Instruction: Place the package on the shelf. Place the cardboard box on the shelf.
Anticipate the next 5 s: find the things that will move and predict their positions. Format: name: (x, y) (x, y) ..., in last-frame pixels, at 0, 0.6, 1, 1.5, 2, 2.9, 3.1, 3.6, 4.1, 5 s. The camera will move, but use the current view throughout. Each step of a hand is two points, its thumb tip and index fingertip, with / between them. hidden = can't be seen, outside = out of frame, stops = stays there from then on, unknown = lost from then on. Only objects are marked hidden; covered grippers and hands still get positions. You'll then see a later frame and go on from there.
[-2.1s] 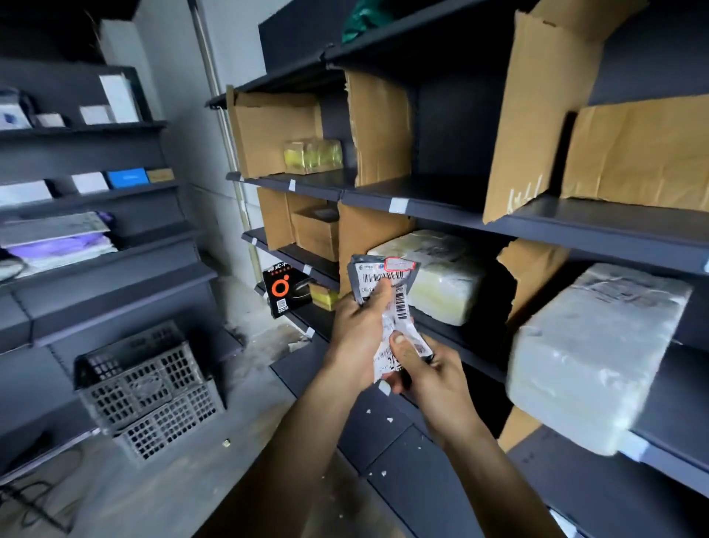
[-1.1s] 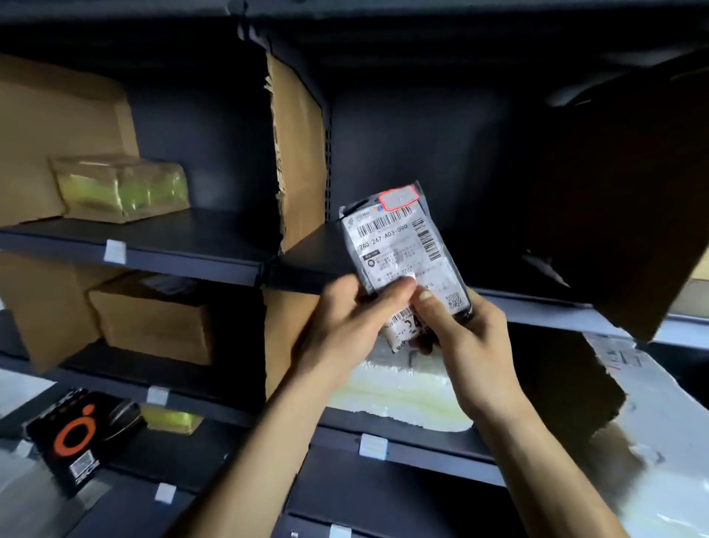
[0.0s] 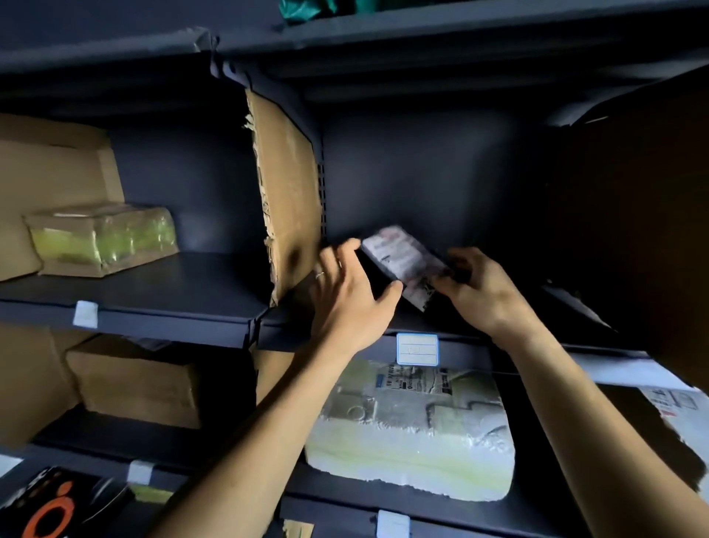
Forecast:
small gray plastic package with white label: (403, 263) (388, 269) (359, 264) (352, 263) (365, 259) (365, 259) hidden hidden hidden hidden
left hand: (396, 282)/(358, 242) (415, 282)/(418, 267) (402, 281)/(394, 252) (403, 283)/(398, 278) (413, 290)/(427, 296) unknown
right hand: (433, 277)/(445, 252) (433, 288)/(423, 269) (431, 292)/(416, 283) (429, 293)/(414, 287) (450, 302)/(436, 300) unknown

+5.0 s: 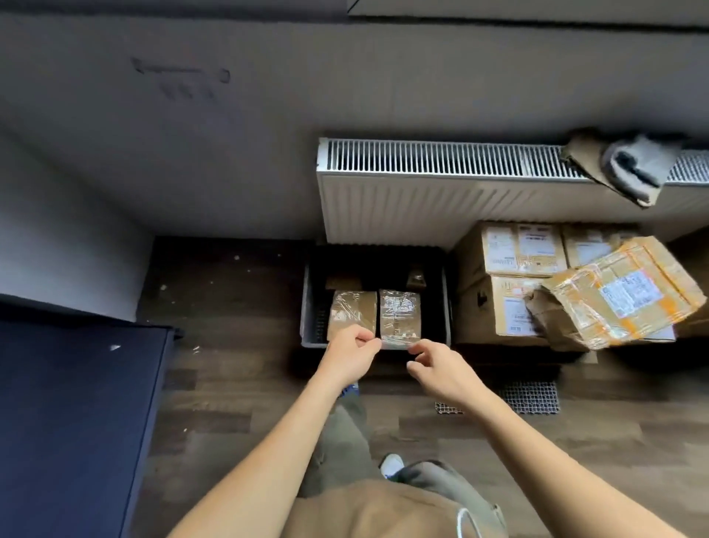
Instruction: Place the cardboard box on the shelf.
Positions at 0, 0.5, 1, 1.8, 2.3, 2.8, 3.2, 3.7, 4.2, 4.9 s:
small cardboard box with yellow-green tape: (415, 277) (415, 277) (415, 277) (418, 269) (399, 283) (367, 299) (371, 301) (377, 314) (380, 313) (379, 323)
left hand: (381, 340)/(379, 340) (354, 300)/(358, 302) (370, 314)/(372, 316) (361, 324)/(363, 328) (364, 313)/(366, 316) (340, 304)/(339, 300) (349, 307)/(345, 303) (354, 299)/(358, 303) (351, 307)/(358, 300) (363, 286)/(371, 295)
right hand: (409, 367)/(407, 354) (393, 320)/(394, 323) (403, 297)/(404, 280) (408, 291)/(410, 281) (408, 284)/(408, 282) (393, 294)/(394, 292) (398, 299)/(394, 298) (399, 296)/(402, 311) (395, 306)/(394, 312) (388, 323)/(381, 331)

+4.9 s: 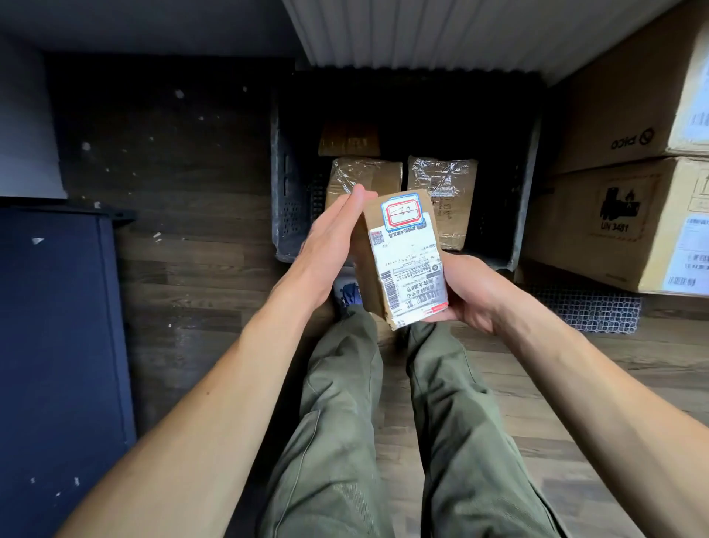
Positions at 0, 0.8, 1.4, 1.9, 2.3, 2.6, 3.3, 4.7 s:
small cardboard box with yellow-green tape: (399, 258) (414, 259) (410, 257) (412, 252) (407, 253) (396, 267) (395, 267) hidden
left hand: (365, 188)/(386, 201) (391, 291)/(373, 250) (421, 319)/(378, 211) (425, 300)/(411, 222) (417, 300)/(384, 204) (390, 227)/(369, 210) (406, 270)/(392, 221) unknown
right hand: (416, 255)/(401, 272) (455, 231)/(457, 223) (407, 238)/(404, 224) (407, 228)/(396, 221) (405, 225)/(400, 222) (400, 248)/(387, 236) (397, 287)/(397, 232) unknown

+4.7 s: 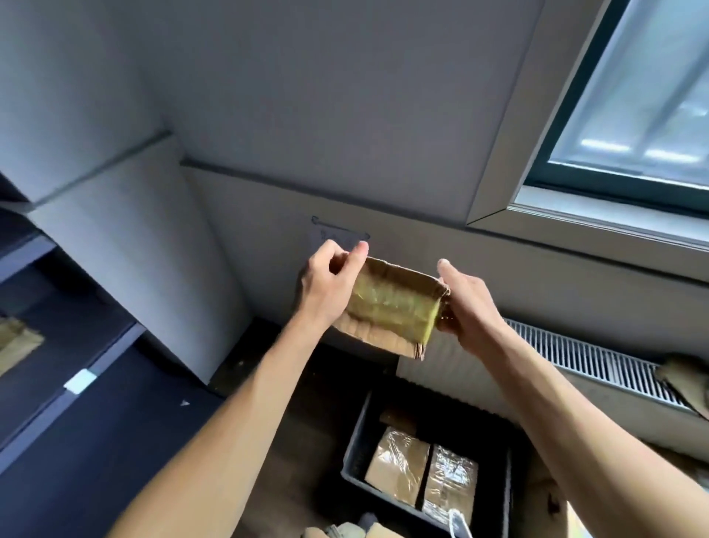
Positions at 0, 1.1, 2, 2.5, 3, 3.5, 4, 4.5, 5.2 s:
small cardboard box with yellow-green tape: (390, 306) (375, 285) (207, 308) outside hidden hidden hidden hidden hidden
left hand: (359, 244)/(340, 274) (343, 250)/(356, 257) (180, 281)/(219, 277) outside unknown
right hand: (437, 262)/(432, 286) (414, 240)/(397, 261) (237, 373)/(245, 261) outside unknown

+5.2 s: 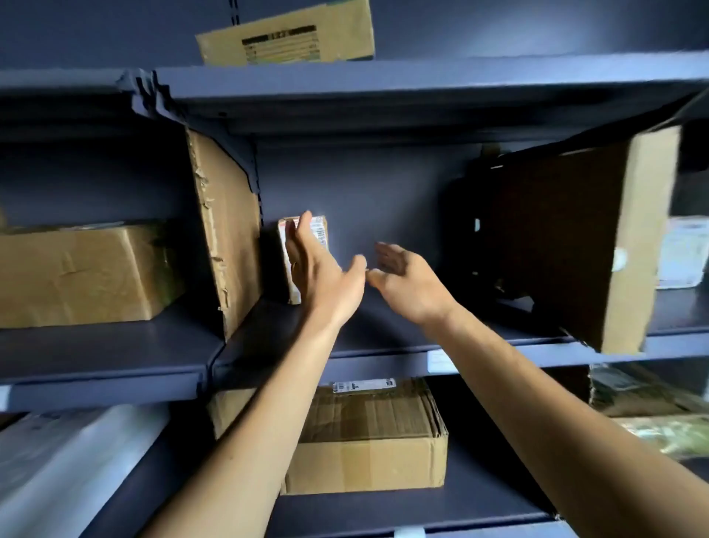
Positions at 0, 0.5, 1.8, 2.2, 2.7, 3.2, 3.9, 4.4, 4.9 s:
left hand: (361, 255)/(304, 210) outside unknown
right hand: (368, 273)/(379, 244) outside unknown

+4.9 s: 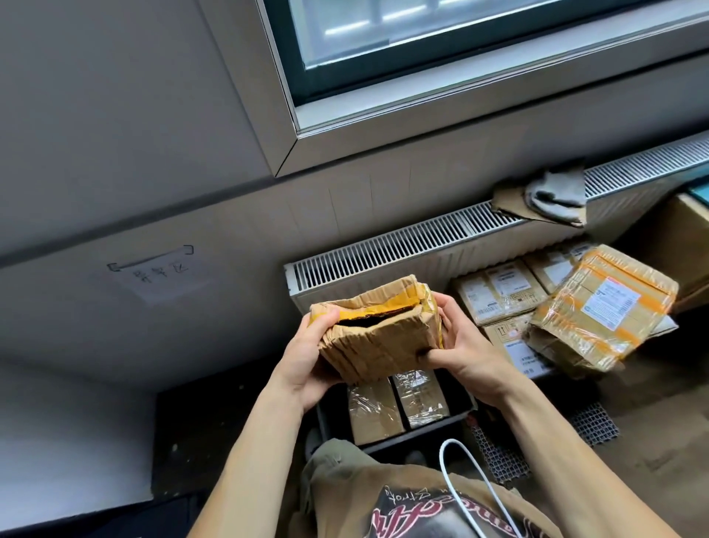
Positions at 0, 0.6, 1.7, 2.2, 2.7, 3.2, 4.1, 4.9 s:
crumpled cardboard box with orange tape: (377, 329) (392, 320) (399, 348) (397, 331) (406, 305) (410, 302) (228, 351) outside
left hand: (338, 308)/(344, 309) (369, 336)/(352, 300) (380, 332)/(378, 316) (385, 305)/(382, 290) (373, 293)/(391, 290) (378, 288)/(401, 297) (207, 330)/(217, 332) outside
right hand: (416, 366)/(411, 301) (439, 298)/(437, 286) (419, 328)/(422, 291) (450, 287)/(449, 273) (412, 309)/(410, 289) (427, 301)/(415, 291) (305, 319)/(285, 304) (11, 526)/outside

